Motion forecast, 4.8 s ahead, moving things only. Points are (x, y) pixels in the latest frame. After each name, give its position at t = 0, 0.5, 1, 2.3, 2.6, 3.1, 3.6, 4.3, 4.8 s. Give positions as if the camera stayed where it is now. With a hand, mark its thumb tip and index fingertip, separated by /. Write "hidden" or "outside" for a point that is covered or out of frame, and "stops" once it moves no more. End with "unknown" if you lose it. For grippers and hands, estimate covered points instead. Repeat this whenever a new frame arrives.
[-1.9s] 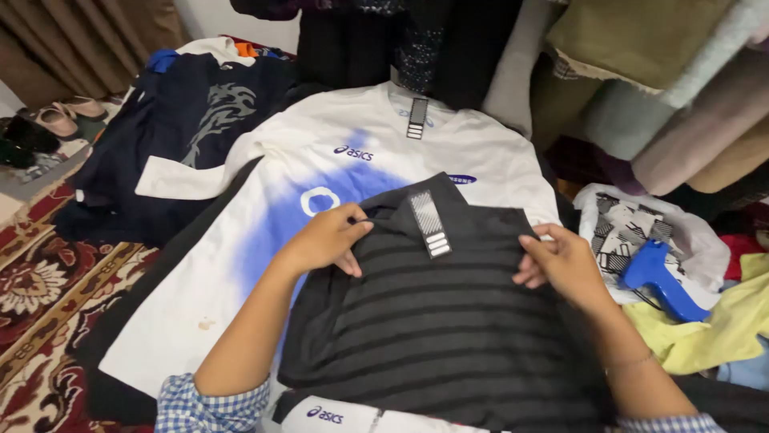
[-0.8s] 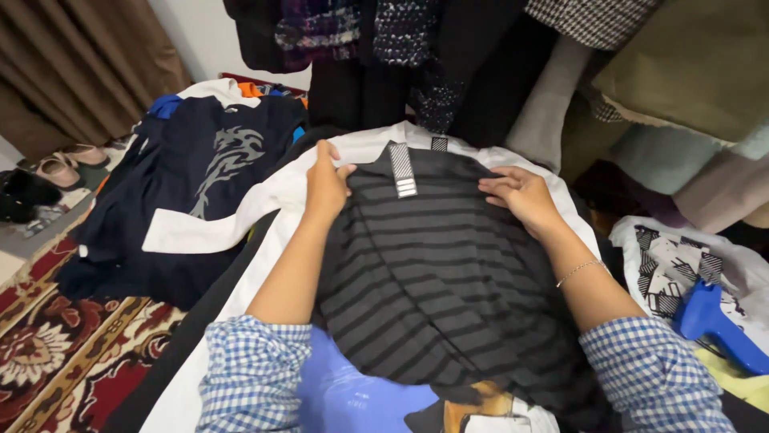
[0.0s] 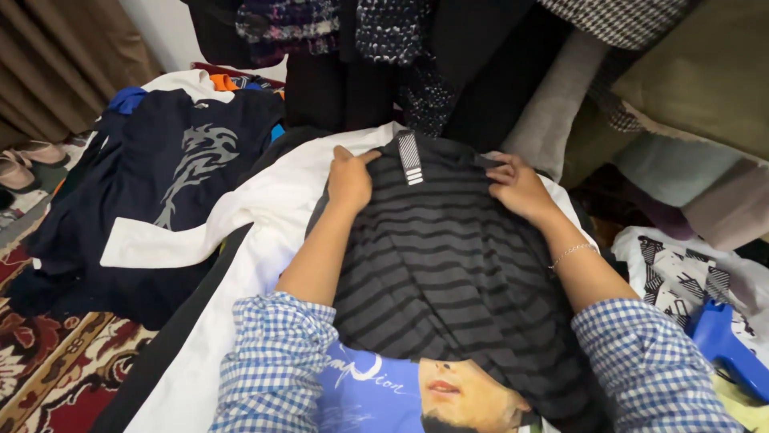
dark grey striped long-sleeve shirt: (447, 262) (444, 254) (440, 248) (423, 253) (428, 247) (426, 250) (428, 251) (425, 255) (426, 241)
left hand: (361, 168)/(377, 155) (371, 162)/(368, 145) (380, 174)/(381, 144) (312, 261)/(310, 256) (242, 229)/(255, 214) (273, 259)/(264, 293) (260, 240)/(260, 242) (211, 237)/(213, 223) (198, 251)/(200, 232)
right hand: (493, 192)/(496, 158) (486, 180)/(500, 158) (458, 181)/(468, 157) (487, 285)/(498, 242) (486, 286)/(500, 244) (485, 289)/(498, 247) (485, 288)/(498, 247) (483, 289)/(497, 252) (484, 290)/(498, 255)

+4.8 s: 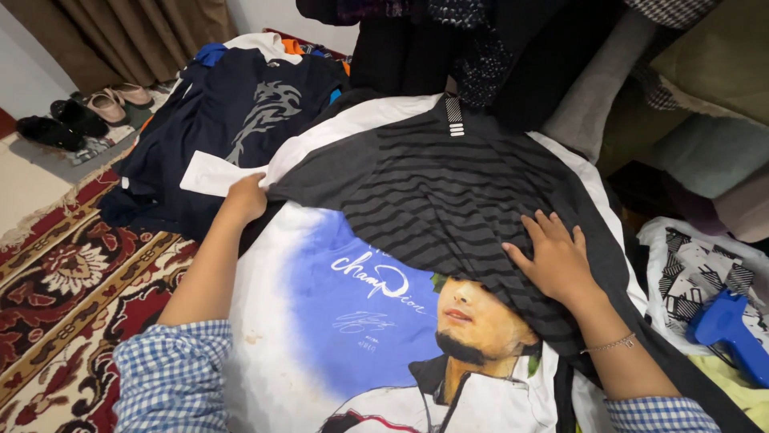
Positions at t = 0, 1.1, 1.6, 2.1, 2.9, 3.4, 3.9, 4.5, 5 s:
left hand: (263, 187)/(266, 172) (343, 153)/(346, 147) (398, 138)/(399, 130) (402, 130)/(398, 120) (393, 98)/(392, 97) (423, 136)/(420, 102) (365, 197)/(366, 181) (363, 189)/(363, 201) (372, 201)/(363, 210)
right hand: (507, 245)/(524, 220) (505, 239)/(521, 216) (504, 165)/(529, 144) (498, 170)/(515, 151) (509, 130)/(542, 119) (497, 162)/(520, 133) (524, 246)/(518, 213) (590, 337)/(597, 314) (585, 340)/(587, 336)

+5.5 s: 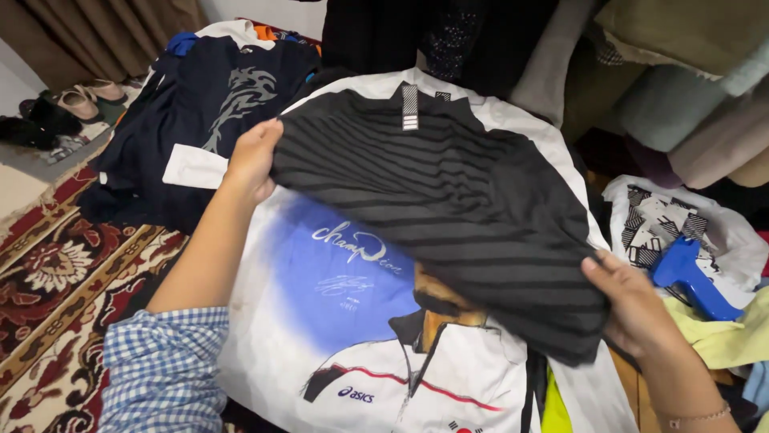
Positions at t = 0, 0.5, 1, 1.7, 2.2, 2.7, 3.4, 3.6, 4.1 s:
dark grey striped long-sleeve shirt: (433, 202) (404, 232) (405, 229) (392, 255) (368, 269) (370, 271) (383, 245) (381, 239) (383, 236)
left hand: (280, 124)/(287, 121) (284, 252)/(268, 251) (242, 172)/(245, 180) (256, 277)/(222, 288) (167, 232)/(162, 223) (220, 253)/(198, 229) (442, 233)/(447, 221) (476, 243)/(486, 222) (473, 266)/(488, 234)
right hand: (582, 264)/(570, 252) (537, 383)/(523, 363) (545, 395)/(548, 411) (530, 413)/(522, 357) outside/(537, 410) (523, 429)/(497, 418) (528, 254)/(536, 238) (529, 238)/(534, 235) (585, 217)/(589, 212)

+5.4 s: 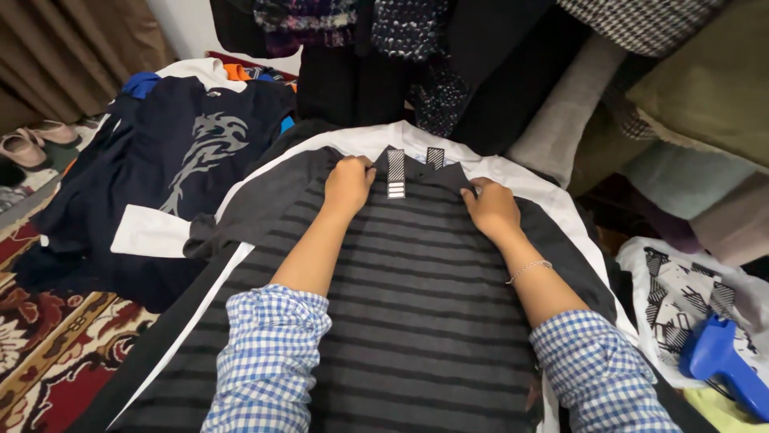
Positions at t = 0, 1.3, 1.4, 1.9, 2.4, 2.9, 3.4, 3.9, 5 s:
dark grey striped long-sleeve shirt: (402, 319) (403, 284) (402, 285) (399, 287) (385, 283) (370, 284) (377, 295) (364, 291) (378, 294)
left hand: (372, 172)/(370, 167) (401, 160)/(399, 131) (399, 156)/(395, 125) (389, 170)/(391, 142) (541, 269)/(575, 248) (624, 324)/(625, 288) (625, 316)/(630, 267) (619, 306)/(615, 262) (579, 213)/(579, 211)
right hand: (465, 191)/(474, 184) (458, 174)/(475, 154) (459, 172)/(479, 154) (488, 194)/(484, 178) (617, 332)/(615, 315) outside outside outside outside

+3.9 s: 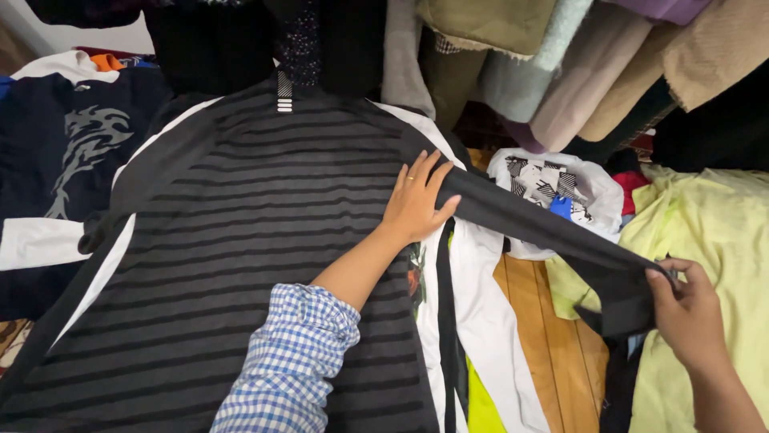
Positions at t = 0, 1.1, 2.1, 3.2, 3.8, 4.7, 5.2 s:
dark grey striped long-sleeve shirt: (258, 241) (265, 238) (269, 240) (277, 234) (294, 243) stops
left hand: (457, 197)/(451, 164) (435, 134)/(437, 133) (410, 156)/(398, 128) (386, 157)/(381, 137) (179, 134)/(169, 123) (186, 119)/(175, 90) (245, 123)/(236, 100)
right hand: (653, 272)/(657, 269) (530, 358)/(527, 321) (403, 173)/(413, 156) (419, 159)/(425, 136) stops

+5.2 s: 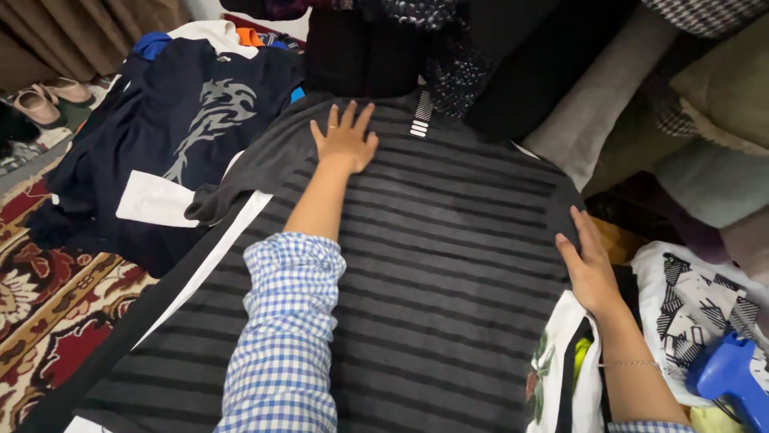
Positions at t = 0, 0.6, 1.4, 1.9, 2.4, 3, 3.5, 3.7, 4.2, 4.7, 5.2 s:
dark grey striped long-sleeve shirt: (390, 271) (391, 268) (385, 271) (380, 277) (380, 274) (388, 267) (379, 275) (379, 280) (370, 289) (366, 279) (380, 310)
left hand: (373, 134)/(369, 107) (253, 158)/(252, 148) (351, 194)/(346, 169) (328, 240)/(328, 204) (260, 180)/(260, 187) (243, 142)/(248, 141) (267, 196)/(245, 156) (248, 222)/(234, 196) (192, 314)/(173, 317) (151, 320)/(138, 316) (306, 424)/(312, 392)
right hand: (560, 234)/(571, 207) (545, 239)/(555, 210) (453, 289)/(471, 244) (465, 336)/(475, 280) (475, 372)/(479, 314) (476, 369)/(481, 313) (476, 371)/(481, 315) (473, 374)/(479, 317) outside outside outside

